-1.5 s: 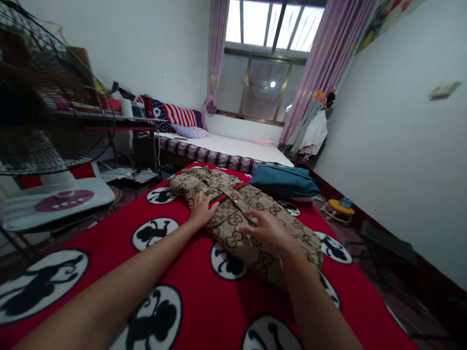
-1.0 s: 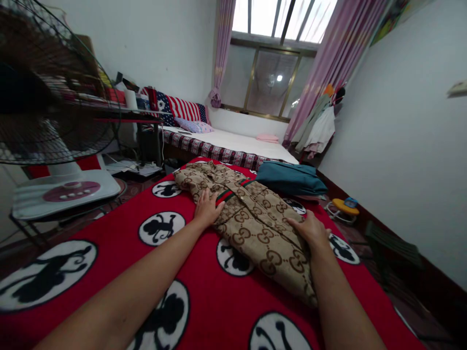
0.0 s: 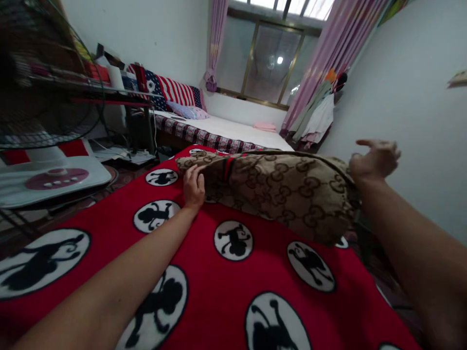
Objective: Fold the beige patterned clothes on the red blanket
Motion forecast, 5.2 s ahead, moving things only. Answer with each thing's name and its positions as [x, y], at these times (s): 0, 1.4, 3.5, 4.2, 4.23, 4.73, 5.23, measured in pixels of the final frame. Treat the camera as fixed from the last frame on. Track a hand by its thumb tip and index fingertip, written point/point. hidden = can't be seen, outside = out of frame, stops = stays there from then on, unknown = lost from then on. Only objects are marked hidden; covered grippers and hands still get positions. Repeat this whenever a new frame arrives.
beige patterned jacket with red-green stripe: [255, 182] [254, 186] [262, 198] [258, 187] [258, 187] [263, 189] [254, 222]
left hand: [201, 174]/[205, 169] [233, 198]/[234, 196] [199, 200]/[212, 194] [225, 186]/[229, 168] [224, 191]/[228, 170] unknown

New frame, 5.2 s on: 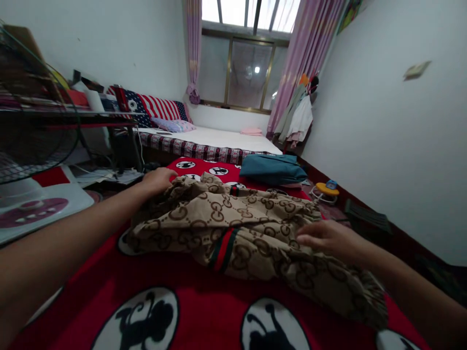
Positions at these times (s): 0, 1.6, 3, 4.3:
beige patterned jacket with red-green stripe: [241, 228] [233, 258] [242, 195] [243, 199]
left hand: [184, 178]/[181, 175] [200, 220]/[207, 207] unknown
right hand: [296, 236]/[296, 239] [286, 217]/[282, 213] [288, 170]/[288, 161] [250, 213]/[249, 207]

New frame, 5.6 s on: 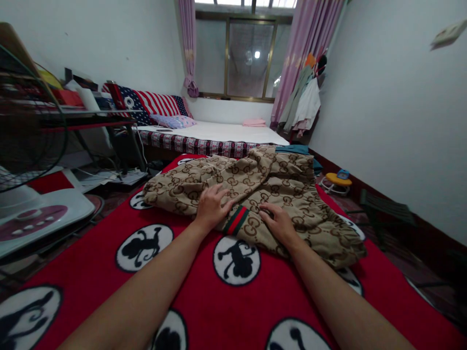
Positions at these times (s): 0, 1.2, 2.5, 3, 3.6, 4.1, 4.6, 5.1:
beige patterned jacket with red-green stripe: [250, 193] [238, 216] [239, 222] [238, 216] [239, 208] [237, 209] [235, 211] [235, 191]
left hand: [230, 198]/[229, 191] [165, 224]/[162, 221] [219, 165]/[210, 153] [221, 182]/[221, 183] [185, 168]/[188, 160] [204, 201]/[211, 189] [187, 235]/[181, 226] [234, 192]/[233, 181]
right hand: [260, 212]/[258, 208] [307, 248]/[304, 250] [263, 235]/[258, 233] [262, 235]/[258, 233] [268, 234]/[264, 232] unknown

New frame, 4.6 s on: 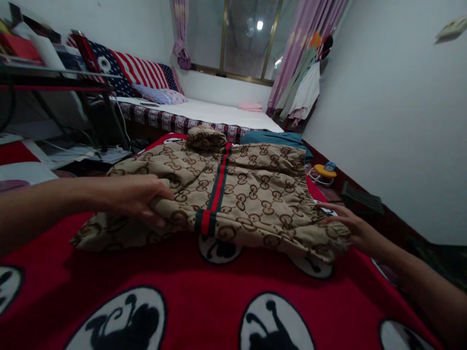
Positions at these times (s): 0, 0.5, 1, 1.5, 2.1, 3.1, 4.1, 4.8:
beige patterned jacket with red-green stripe: [223, 194] [224, 175] stops
left hand: [169, 217]/[163, 208] [223, 175]/[223, 164] [223, 187]/[224, 175] [220, 185]/[223, 178] [225, 189]/[231, 184] [225, 189]/[231, 185] [168, 180]/[172, 167] [154, 193]/[178, 190]
right hand: [329, 232]/[320, 227] [303, 193]/[306, 194] [277, 192]/[276, 174] [276, 194]/[276, 186] [282, 193]/[284, 186] [282, 193]/[284, 186] [281, 194]/[283, 186] [307, 212]/[288, 200]

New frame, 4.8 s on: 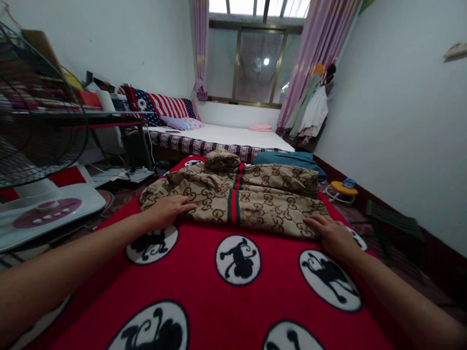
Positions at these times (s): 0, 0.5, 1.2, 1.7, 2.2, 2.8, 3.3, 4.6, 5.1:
beige patterned jacket with red-green stripe: [238, 194] [243, 213] [235, 233] [234, 234] [233, 232] [237, 229] [240, 228] [235, 233] [233, 230]
left hand: [178, 211]/[197, 208] [146, 224]/[168, 235] [240, 201]/[247, 199] [246, 185]/[246, 182] [265, 194]/[258, 188] [253, 228]/[251, 213] [244, 215]/[231, 223] [221, 181]/[216, 172] [219, 171]/[214, 165]
right hand: [325, 233]/[304, 220] [362, 250]/[340, 251] [323, 210]/[332, 198] [320, 199]/[324, 195] [308, 206]/[308, 199] [316, 221]/[318, 215] [356, 238]/[357, 235] [258, 217]/[255, 218] [258, 217]/[255, 218]

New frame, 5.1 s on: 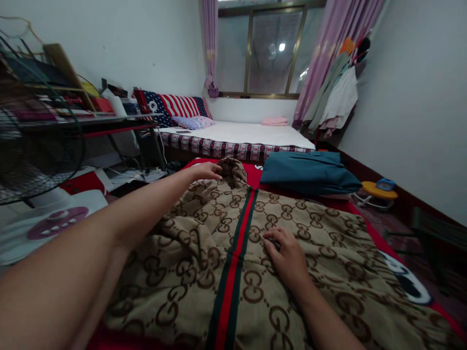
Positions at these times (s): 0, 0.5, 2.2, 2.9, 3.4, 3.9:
beige patterned jacket with red-green stripe: [239, 248] [240, 250] [240, 256] [241, 264] [239, 263] [242, 267]
left hand: [223, 179]/[218, 171] [174, 220]/[160, 219] [197, 236]/[190, 236] [165, 316]/[168, 308] [137, 246]/[145, 242] [150, 249]/[163, 254]
right hand: [267, 240]/[264, 239] [265, 239]/[264, 238] [312, 228]/[318, 227] [414, 274]/[405, 270] [372, 294]/[362, 285] unknown

